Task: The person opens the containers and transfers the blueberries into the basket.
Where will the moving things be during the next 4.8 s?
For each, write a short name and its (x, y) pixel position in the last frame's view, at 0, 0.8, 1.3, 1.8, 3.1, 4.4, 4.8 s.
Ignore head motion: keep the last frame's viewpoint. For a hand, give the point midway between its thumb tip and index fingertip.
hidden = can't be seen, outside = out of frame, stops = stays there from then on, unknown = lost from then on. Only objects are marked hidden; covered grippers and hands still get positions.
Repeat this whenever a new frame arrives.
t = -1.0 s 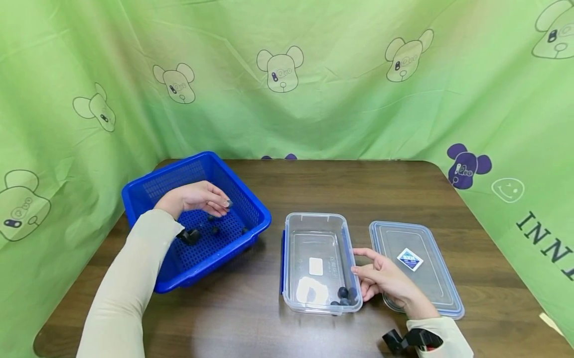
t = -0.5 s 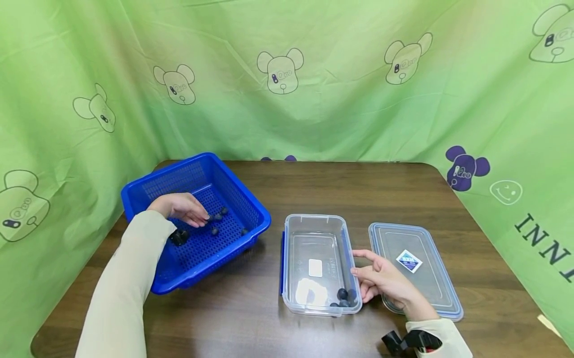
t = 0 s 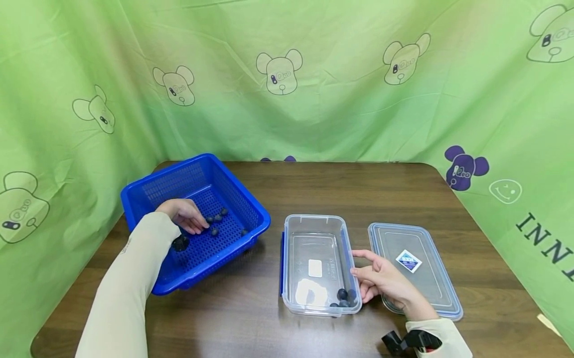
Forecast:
blueberry: (342, 294) (342, 294) (342, 294) (342, 294) (342, 294) (343, 286) (337, 269)
left hand: (222, 227) (230, 208) (262, 204) (299, 218) (354, 294) (358, 294) (352, 277)

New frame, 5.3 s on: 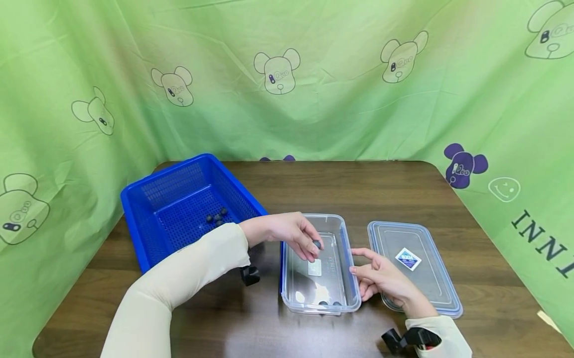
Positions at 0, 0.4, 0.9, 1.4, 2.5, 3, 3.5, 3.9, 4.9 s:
blueberry: (317, 245) (294, 225) (258, 201) (227, 199) hidden (207, 230) stops
left hand: (335, 251) (312, 231) (276, 205) (243, 200) (224, 229) (223, 225) (238, 200) (268, 201) (328, 256)

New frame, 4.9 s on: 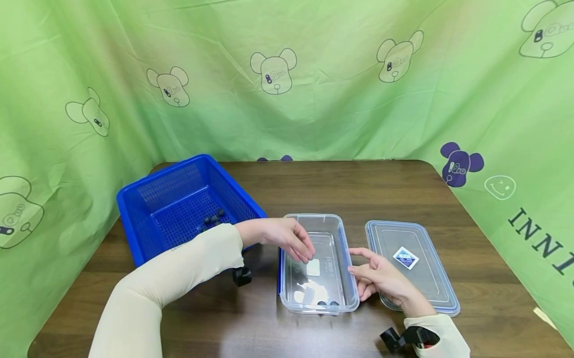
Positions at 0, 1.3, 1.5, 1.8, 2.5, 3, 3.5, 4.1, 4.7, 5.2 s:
blueberry: (322, 303) hidden hidden (326, 298) (322, 272) (310, 245) (282, 217) (237, 190) (207, 187) (201, 208)
left hand: (325, 255) (337, 306) (337, 306) (340, 299) (336, 277) (325, 247) (297, 220) (252, 192) (222, 189) (219, 208)

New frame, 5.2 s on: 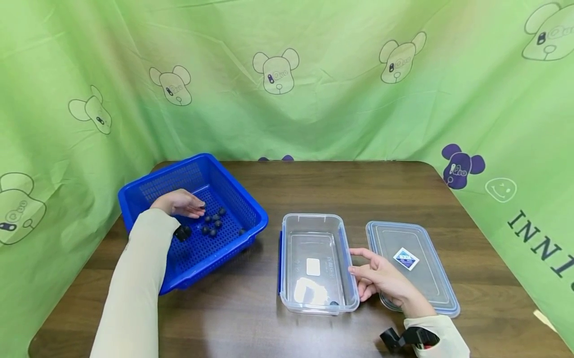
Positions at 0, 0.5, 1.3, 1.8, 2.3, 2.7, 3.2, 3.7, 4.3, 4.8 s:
blueberry: (203, 207) (213, 211) stops
left hand: (220, 207) (220, 213) (225, 186) (257, 183) (294, 202) (321, 227) (340, 260) (347, 290) (349, 305) (347, 305)

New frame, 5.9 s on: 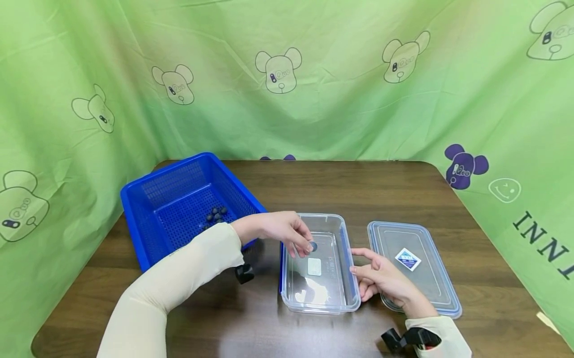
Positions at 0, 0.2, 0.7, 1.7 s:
blueberry: (313, 247) (301, 238) (257, 208) hidden
left hand: (325, 251) (314, 241) (272, 212) (226, 221)

